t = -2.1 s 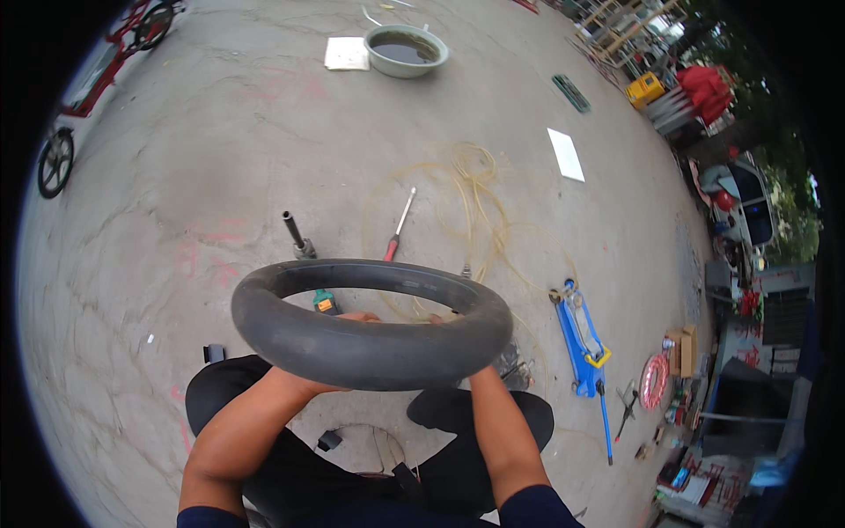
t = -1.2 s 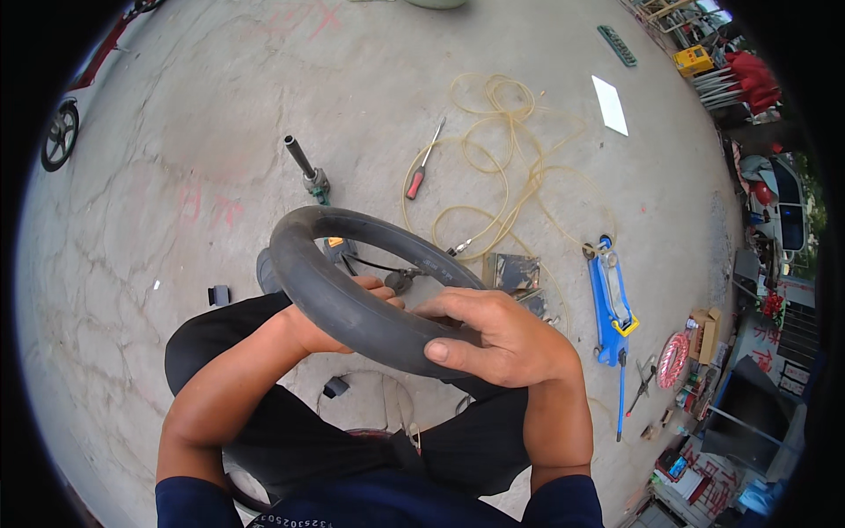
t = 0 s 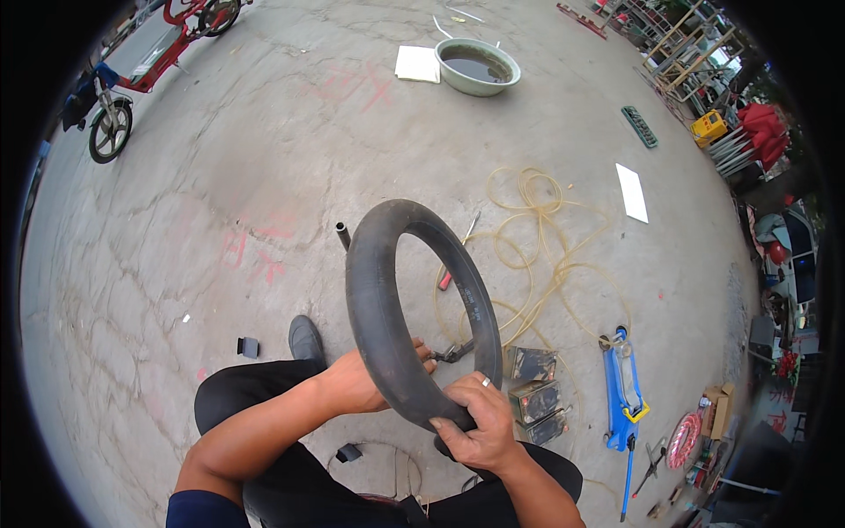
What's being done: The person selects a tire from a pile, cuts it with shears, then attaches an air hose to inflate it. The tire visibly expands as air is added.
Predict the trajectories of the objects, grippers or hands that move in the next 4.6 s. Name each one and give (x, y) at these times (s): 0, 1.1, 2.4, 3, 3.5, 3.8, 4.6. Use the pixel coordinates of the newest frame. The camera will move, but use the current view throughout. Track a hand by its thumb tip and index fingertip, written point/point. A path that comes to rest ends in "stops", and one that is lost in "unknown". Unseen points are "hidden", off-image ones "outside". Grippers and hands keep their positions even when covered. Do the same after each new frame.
black rubber inner tube: (376, 310) (428, 295) (330, 209) (406, 240) (450, 255) (282, 213) (242, 190)
tire inflator gun with gauge and air hose: (456, 352) hidden (444, 356) (531, 356) (541, 373) (560, 371) (570, 377)
left hand: (415, 386)/(430, 361) (432, 350)/(433, 334) (331, 305)/(337, 301) (382, 384)/(388, 362) (392, 407)/(396, 395) (324, 375)/(347, 336) (301, 419)/(320, 336)
right hand: (432, 416)/(446, 396) (451, 340)/(439, 320) (444, 342)/(476, 354) (533, 331)/(562, 325) (550, 346)/(577, 332) (541, 330)/(608, 305) (556, 333)/(613, 320)

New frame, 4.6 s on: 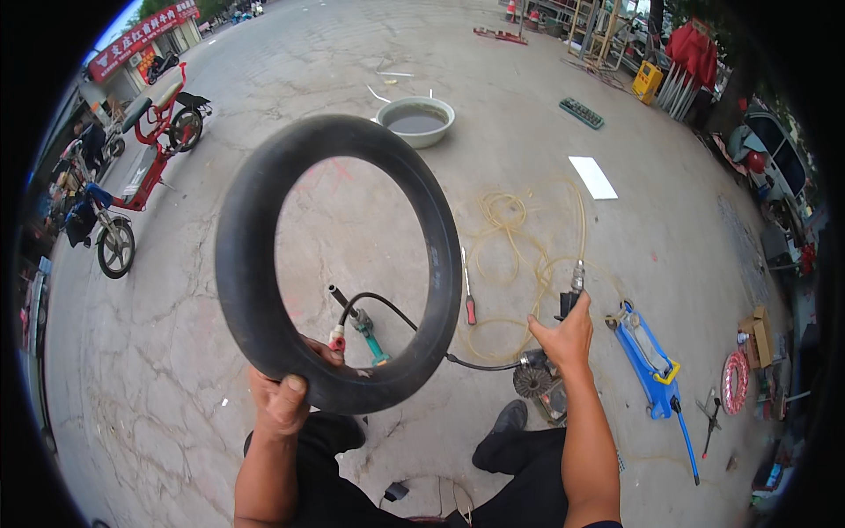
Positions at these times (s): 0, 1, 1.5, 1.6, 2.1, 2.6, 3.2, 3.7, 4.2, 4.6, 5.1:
black rubber inner tube: (247, 257) (266, 262) (251, 257) (249, 256) (236, 253) (203, 257) (352, 264) (388, 290) (399, 295) (319, 220) (216, 79)
left hand: (298, 385)/(311, 343) (316, 394)/(328, 346) (304, 394)/(322, 352) (303, 395)/(322, 350) (291, 396)/(309, 342) (225, 376)/(264, 331) (196, 306)/(212, 275) (215, 321)/(231, 282) (206, 322)/(221, 288) (209, 323)/(208, 317) (264, 346)/(248, 328)

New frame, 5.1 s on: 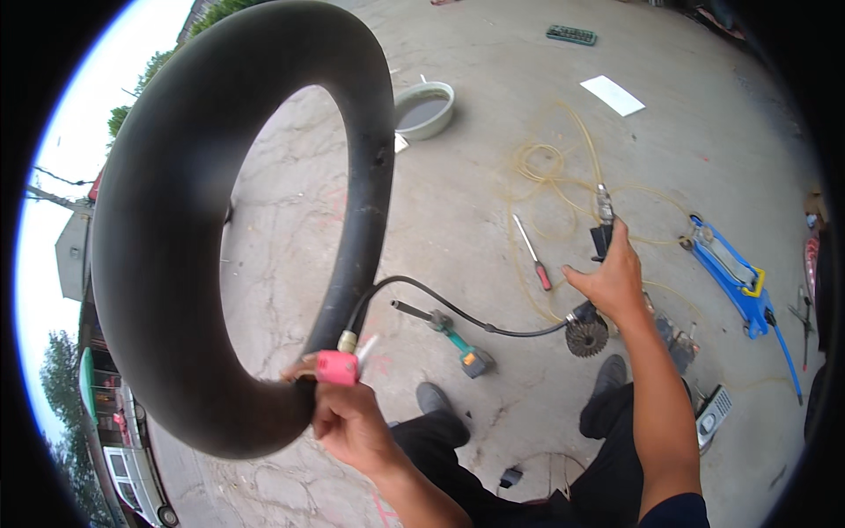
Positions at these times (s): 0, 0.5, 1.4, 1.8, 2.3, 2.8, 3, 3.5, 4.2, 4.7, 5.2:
black rubber inner tube: (178, 211) (255, 259) (539, 270) (540, 248) (529, 237) (539, 250) (518, 242) (514, 258) (543, 265) (515, 327) (511, 358)
tire inflator gun with gauge and air hose: (594, 297) (591, 296) (618, 304) (599, 304) (597, 305) (597, 308) (605, 304) (600, 307) (621, 256) (615, 264) (627, 316)
left hand: (306, 388)/(291, 377) (326, 404)/(325, 384) (457, 463)/(471, 455) (451, 456)/(463, 451) (440, 465)/(452, 454) (436, 462)/(450, 454) (433, 473)/(442, 464) (431, 478)/(456, 463) (433, 447)/(442, 445) (433, 437)/(442, 430) (430, 433)/(442, 426)
right hand: (568, 268)/(610, 220) (570, 266)/(614, 216) (602, 259)/(616, 237) (602, 298)/(632, 273) (615, 304)/(653, 275) (602, 261)/(645, 230) (620, 285)/(658, 254) (626, 274)/(659, 250) (582, 252)/(634, 217) (556, 274)/(637, 207) (565, 331)/(663, 235)

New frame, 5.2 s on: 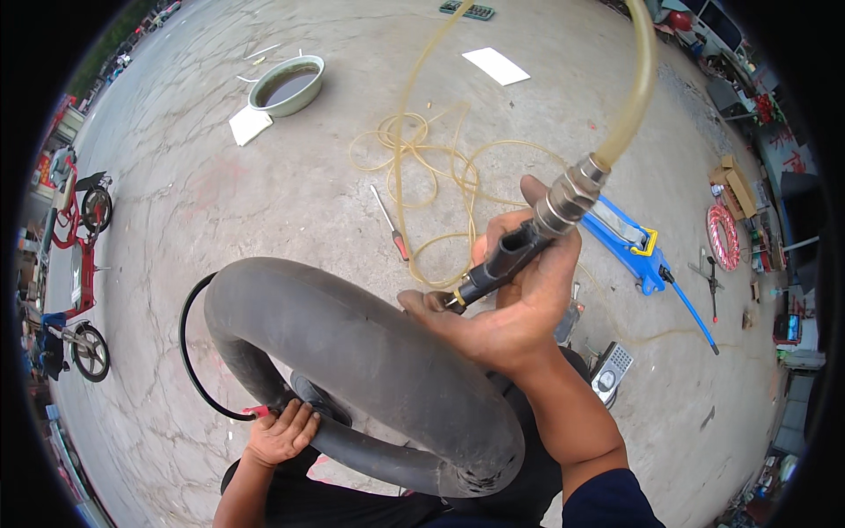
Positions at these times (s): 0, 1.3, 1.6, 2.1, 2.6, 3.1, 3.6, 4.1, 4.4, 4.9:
black rubber inner tube: (363, 337) (344, 402) (336, 361) (343, 362) (332, 387) (340, 385) (335, 263) (294, 268) (316, 275) (332, 348)
tire inflator gun with gauge and air hose: (486, 277) (457, 418) (471, 383) (450, 355) (430, 389) (430, 384) (417, 366) (433, 353) (375, 374) (427, 395)
left hand: (307, 425)/(316, 417) (309, 423)/(319, 407) (305, 418)/(313, 403) (295, 417)/(305, 404) (294, 417)/(304, 404) (294, 417)/(305, 401) (299, 423)/(314, 410) (294, 442)/(305, 430) (283, 427)/(291, 412) (284, 414)/(291, 395)
right hand: (410, 301)/(529, 180) (411, 445)/(590, 322) (452, 404)/(577, 267) (398, 364)/(400, 320) (407, 431)/(365, 373) (399, 439)/(375, 390) (510, 334)/(449, 301) (516, 305)/(470, 289) (437, 343)/(401, 314) (399, 433)/(385, 387)

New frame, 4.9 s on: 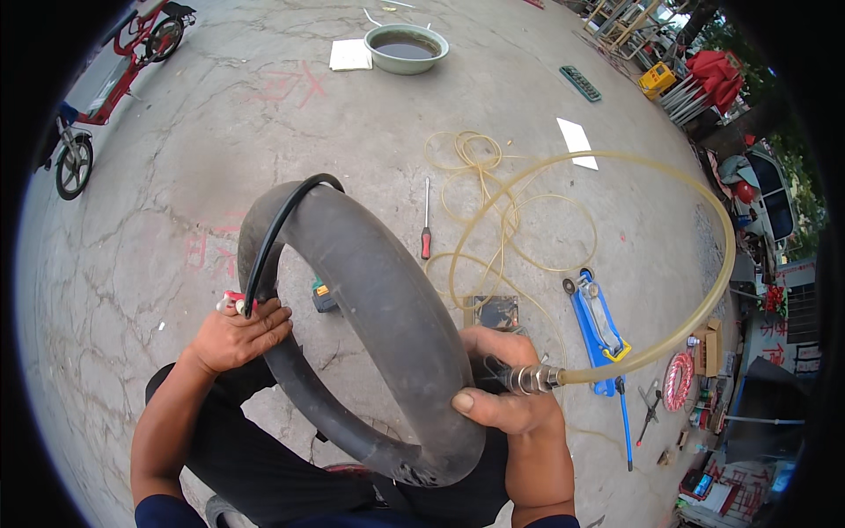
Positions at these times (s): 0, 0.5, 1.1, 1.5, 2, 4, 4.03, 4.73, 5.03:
black rubber inner tube: (383, 297) (461, 201) (483, 235) (472, 232) (461, 216) (424, 193) (421, 192) (390, 187) (396, 186)
tire inflator gun with gauge and air hose: (491, 375) (461, 333) (448, 332) stops
left hand: (267, 336)/(287, 320) (276, 335)/(295, 323) (240, 353)/(252, 345) (232, 350)/(243, 344) (233, 362)/(241, 355) (262, 358)/(266, 356) stops
right hand: (459, 400)/(441, 355) (567, 294)/(515, 290) (527, 292)/(497, 282) (527, 292)/(480, 272) (542, 284)/(495, 285) (546, 300)/(496, 294) (547, 301)/(494, 290) (553, 292)/(506, 286) (551, 294)/(508, 301)

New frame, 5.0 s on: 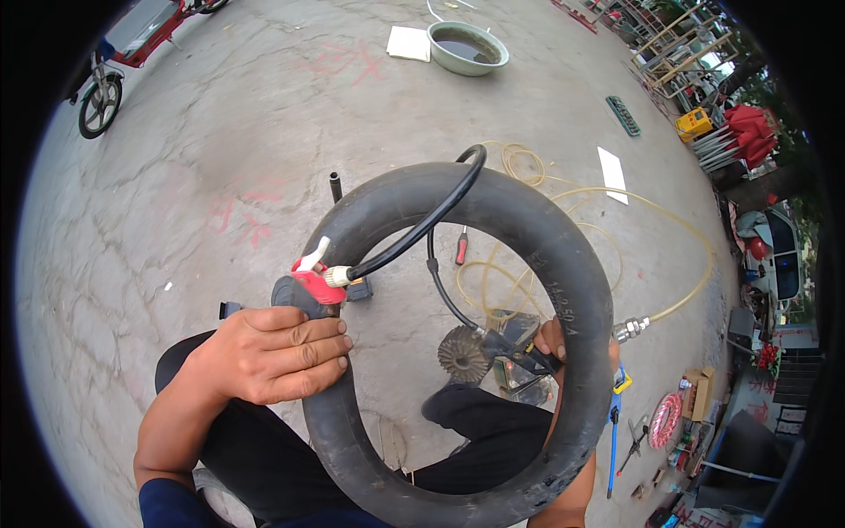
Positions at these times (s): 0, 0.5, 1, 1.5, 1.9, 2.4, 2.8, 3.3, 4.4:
black rubber inner tube: (502, 205) (514, 212) (528, 230) (527, 230) (527, 229) (530, 230) (528, 241) (515, 252) (507, 249)
left hand: (321, 362)/(335, 359) (320, 359)/(334, 358) (320, 356)/(334, 356) (321, 357)/(336, 357) (321, 358)/(337, 358) (323, 360)/(338, 360) (329, 377)/(347, 372) (329, 384)/(356, 372) unknown
right hand: (610, 333)/(569, 332) (606, 337)/(559, 317) (597, 331)/(556, 317) (602, 328)/(556, 306) (603, 326)/(551, 314) (597, 316)/(558, 324) (585, 304)/(545, 310) (579, 289)/(551, 303) (588, 294)/(547, 309)

